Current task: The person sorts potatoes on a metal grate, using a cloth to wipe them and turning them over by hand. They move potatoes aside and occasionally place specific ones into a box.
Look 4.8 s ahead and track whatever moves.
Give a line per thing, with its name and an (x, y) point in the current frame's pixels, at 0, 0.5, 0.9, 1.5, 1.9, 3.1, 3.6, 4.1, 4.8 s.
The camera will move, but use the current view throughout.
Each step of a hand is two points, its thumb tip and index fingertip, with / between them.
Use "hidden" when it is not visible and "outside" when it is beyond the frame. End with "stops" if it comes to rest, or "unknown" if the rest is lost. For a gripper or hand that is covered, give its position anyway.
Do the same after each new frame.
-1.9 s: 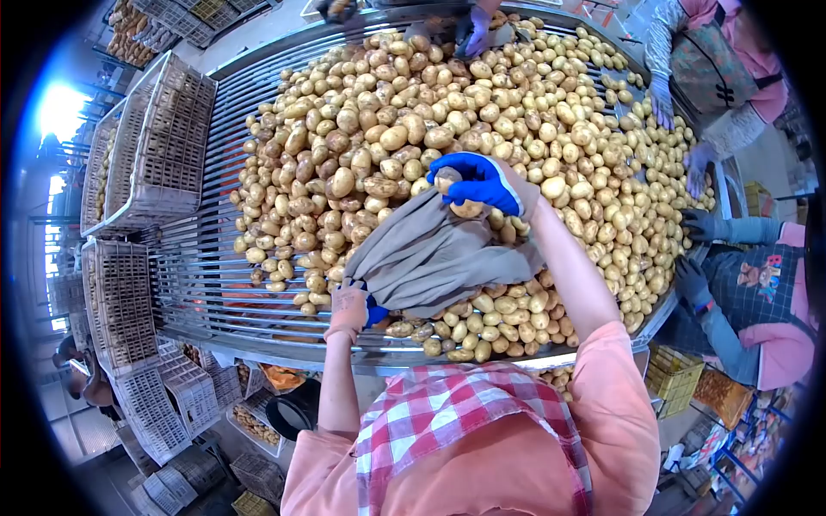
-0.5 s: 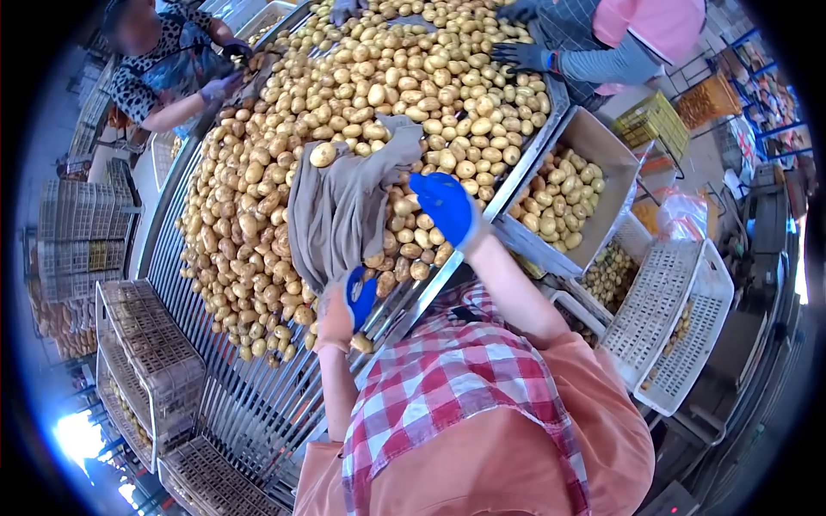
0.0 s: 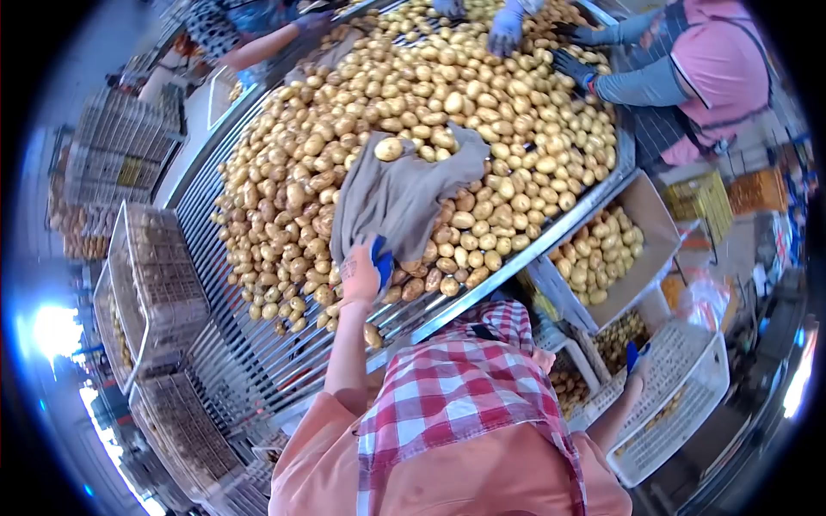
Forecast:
gray cloth: (398, 200) (374, 246) (365, 186) (342, 151) (369, 164) (377, 105) (420, 131) (404, 110) (436, 141)
left hand: (385, 258)/(374, 240) (354, 332)/(344, 316) (366, 191)/(342, 169) (355, 201)/(337, 183) (344, 251)/(342, 231) (375, 134)/(360, 113) (408, 151)/(391, 118) (381, 139)/(381, 116) (419, 183)/(411, 153)
right hand: (630, 345)/(647, 338) (379, 189)/(377, 152) (382, 170)/(380, 145) (380, 126)/(372, 117) (440, 131)/(450, 132) (408, 88)/(411, 89) (454, 132)/(451, 106) (438, 92)/(433, 80) (449, 138)/(456, 102)

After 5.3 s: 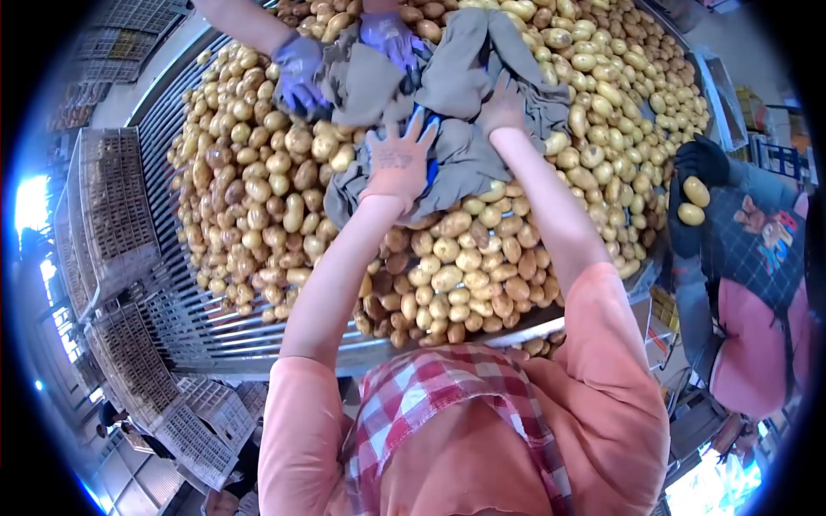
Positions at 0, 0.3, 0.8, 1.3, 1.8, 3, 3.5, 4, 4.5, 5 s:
gray cloth: (458, 135) (446, 204) (428, 148) (393, 157) (390, 243) (390, 236) (326, 112) (421, 256) (367, 167) (380, 244)
left hand: (410, 156)/(429, 122) (382, 299)/(399, 261) (373, 135)/(393, 90) (330, 214)/(344, 181) (338, 319)/(338, 296) (369, 315)/(381, 287) (332, 173)/(320, 150) (393, 341)/(412, 318) (343, 207)/(353, 183) (352, 352)/(363, 329)
right hand: (483, 98)/(495, 80) (465, 276)/(460, 250) (446, 150)/(441, 138) (430, 170)/(421, 146) (413, 279)/(420, 247) (444, 303)/(448, 275) (353, 114)/(354, 98) (489, 309)/(501, 291) (395, 155)/(389, 130) (388, 312)/(385, 291)

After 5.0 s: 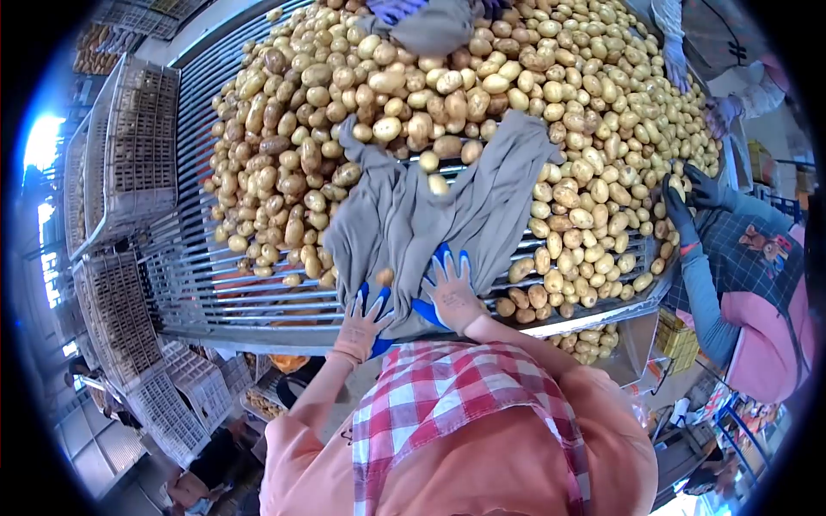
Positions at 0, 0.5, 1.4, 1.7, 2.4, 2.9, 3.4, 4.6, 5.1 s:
gray cloth: (426, 226) (426, 222) (495, 264) (462, 239) (480, 242) (521, 247) (458, 260) (543, 101) (523, 95)
left hand: (375, 332)/(391, 310) (368, 322)/(369, 304) (427, 255)/(417, 242) (425, 248)/(412, 231) (424, 224)/(409, 217) (404, 221)/(400, 206) (352, 273)/(324, 262) (514, 112)/(511, 86) (476, 82)/(485, 54)
right hand: (426, 292)/(425, 272) (487, 235)/(485, 211) (630, 275)/(642, 265) (524, 131)/(526, 105) (538, 182)/(536, 174) (592, 409)/(593, 405) (556, 200)/(559, 182) (559, 114)/(553, 97) (557, 84)/(562, 59)

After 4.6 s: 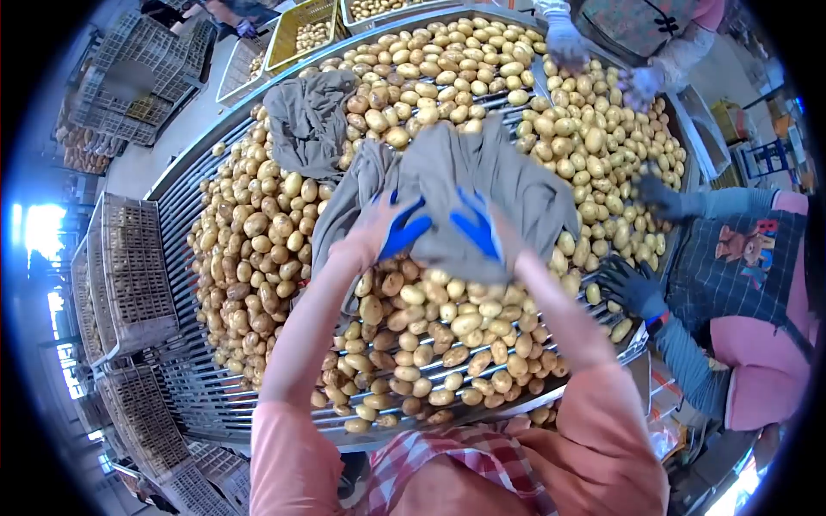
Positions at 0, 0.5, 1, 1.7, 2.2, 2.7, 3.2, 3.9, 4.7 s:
gray cloth: (452, 200) (442, 189) (416, 229) (411, 185) (441, 245) (448, 328) (469, 328) (469, 328) (447, 333)
brownish potato: hidden hidden hidden hidden hidden hidden hidden (412, 289) (588, 492)
left hand: (422, 225)/(416, 195) (391, 193)/(395, 159) (317, 327)/(326, 290) (366, 201)/(377, 171) (364, 312)/(374, 275) (386, 363)/(395, 351) (520, 203)/(534, 189) (427, 298)/(425, 282) (358, 307)/(353, 291)
right hand: (466, 213)/(460, 192) (475, 163)/(476, 133) (478, 251)/(476, 229) (411, 164)/(421, 145) (477, 275)/(480, 257) (564, 264)/(559, 248) (617, 213)/(609, 205) (503, 267)/(500, 254) (610, 471)/(604, 459)

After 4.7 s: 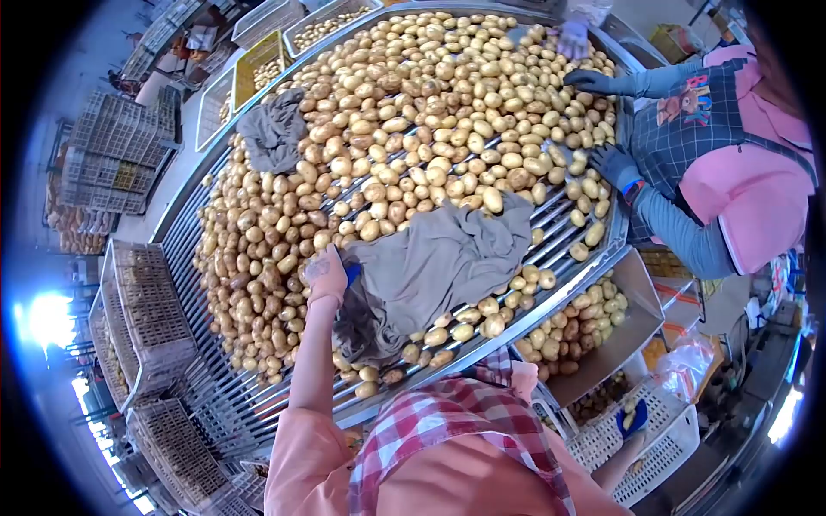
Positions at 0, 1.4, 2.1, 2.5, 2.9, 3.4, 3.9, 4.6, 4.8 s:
gray cloth: (426, 273) (393, 293) (312, 185) (328, 154) (341, 176) (358, 164) (365, 183) (365, 135) (370, 161)
left hand: (339, 262)/(333, 251) (306, 348)/(315, 348) (219, 170)/(212, 170) (330, 145)/(308, 127) (358, 238)/(339, 210) (312, 188)/(319, 159) (322, 267)/(321, 231) (358, 170)/(361, 156) (350, 233)/(358, 210)
right hand: (645, 390)/(635, 380) (466, 255)/(478, 221) (357, 61)/(362, 45) (308, 96)/(314, 95) (358, 175)/(356, 159) (351, 117)/(341, 108) (424, 192)/(404, 178) (397, 139)/(395, 136) (416, 169)/(410, 159)

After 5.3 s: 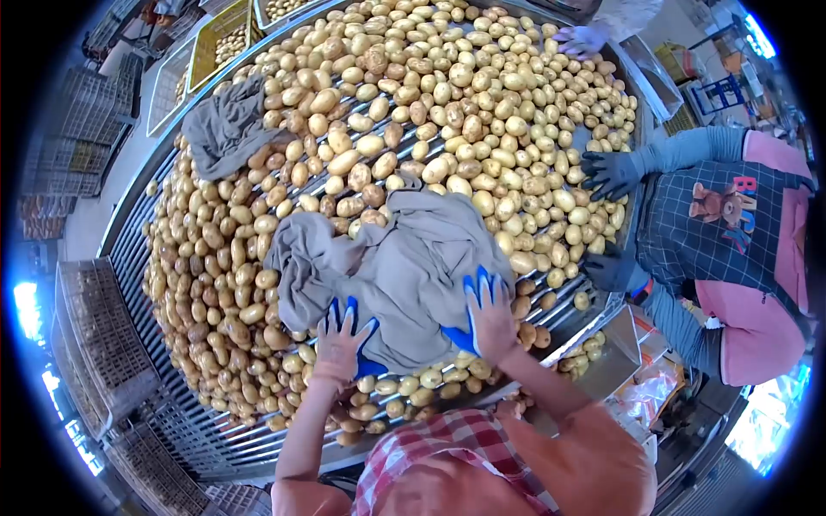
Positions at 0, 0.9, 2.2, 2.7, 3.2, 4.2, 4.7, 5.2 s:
gray cloth: (400, 271) (409, 303) (397, 347) (364, 389) (360, 387) (402, 359) (402, 359) (357, 430)
handful of brown potatoes: hidden hidden hidden hidden hidden (331, 390) (467, 452) hidden
left hand: (359, 352)/(372, 324) (357, 399)/(366, 378) (317, 362)/(292, 346) (240, 442)/(225, 442) (279, 345)/(260, 324) (296, 418)/(281, 396) (319, 386)/(307, 375) (289, 451)/(291, 446)
right hand: (454, 322)/(469, 282) (477, 353)/(493, 322) (434, 259)/(447, 232) (453, 294)/(452, 269) (422, 359)/(417, 337) (346, 363)/(314, 373) (494, 450)/(475, 442) (504, 479)/(501, 474)

